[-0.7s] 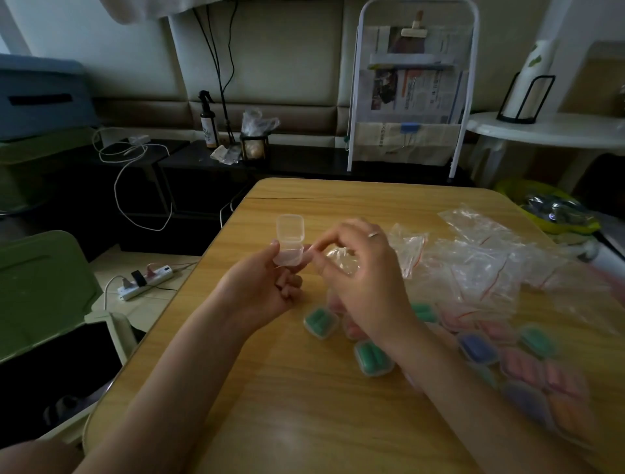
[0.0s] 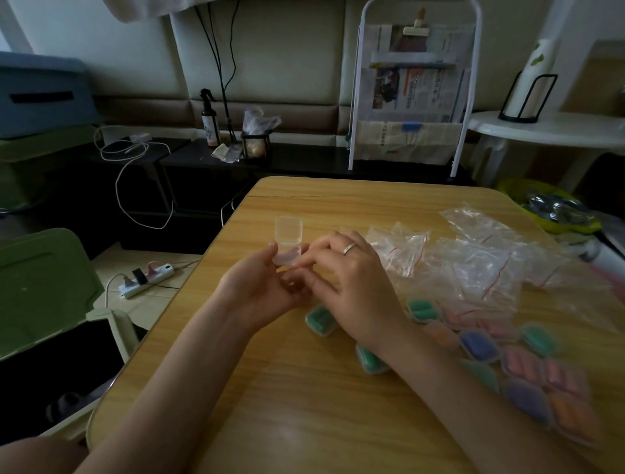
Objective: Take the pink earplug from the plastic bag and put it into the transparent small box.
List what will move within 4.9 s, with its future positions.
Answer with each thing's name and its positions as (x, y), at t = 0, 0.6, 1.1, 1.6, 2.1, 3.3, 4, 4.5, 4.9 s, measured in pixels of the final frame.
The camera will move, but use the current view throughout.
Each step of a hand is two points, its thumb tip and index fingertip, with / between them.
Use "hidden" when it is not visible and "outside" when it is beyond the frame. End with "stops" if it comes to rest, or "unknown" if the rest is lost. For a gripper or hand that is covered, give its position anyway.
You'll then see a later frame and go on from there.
small transparent hinged box: (287, 248) (324, 253) (326, 245) (302, 246) (300, 251) (317, 248) (305, 259) (306, 261) (300, 256)
pink earplug: (292, 268) (320, 245) (315, 247) (310, 250) (304, 253) (314, 257) (306, 260) hidden hidden
left hand: (280, 241)/(315, 248) (320, 247)/(348, 255) (324, 239)/(358, 248) (302, 246)/(332, 251) (303, 254)/(329, 257) (311, 239)/(327, 257) (300, 230)/(331, 253) (313, 260)/(332, 265) (302, 242)/(299, 247)
right hand: (297, 267)/(296, 265) (320, 239)/(321, 243) (324, 236)/(323, 235) (302, 257)/(304, 247) (313, 248)/(310, 241) (340, 242)/(328, 213) (333, 256)/(318, 242) (313, 263)/(302, 252) (324, 258)/(310, 237)

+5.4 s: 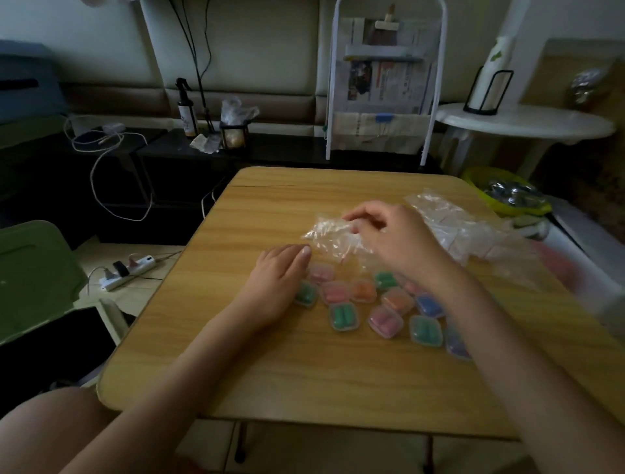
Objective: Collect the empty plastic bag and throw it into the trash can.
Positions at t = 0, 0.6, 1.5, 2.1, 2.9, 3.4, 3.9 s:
bunch of empty clear plastic bags: (439, 235) (439, 235) (390, 224) (375, 199) (308, 185) (155, 187) outside
left hand: (306, 247)/(310, 243) (370, 266)/(341, 213) (390, 247)/(384, 193) (381, 213)/(372, 215) (333, 188)/(324, 182) (200, 195)/(197, 193) outside
right hand: (355, 218)/(340, 216) (496, 242)/(525, 215) (379, 245)/(380, 211) (379, 180)/(373, 169) (342, 151)/(303, 171) (155, 160)/(154, 170) outside

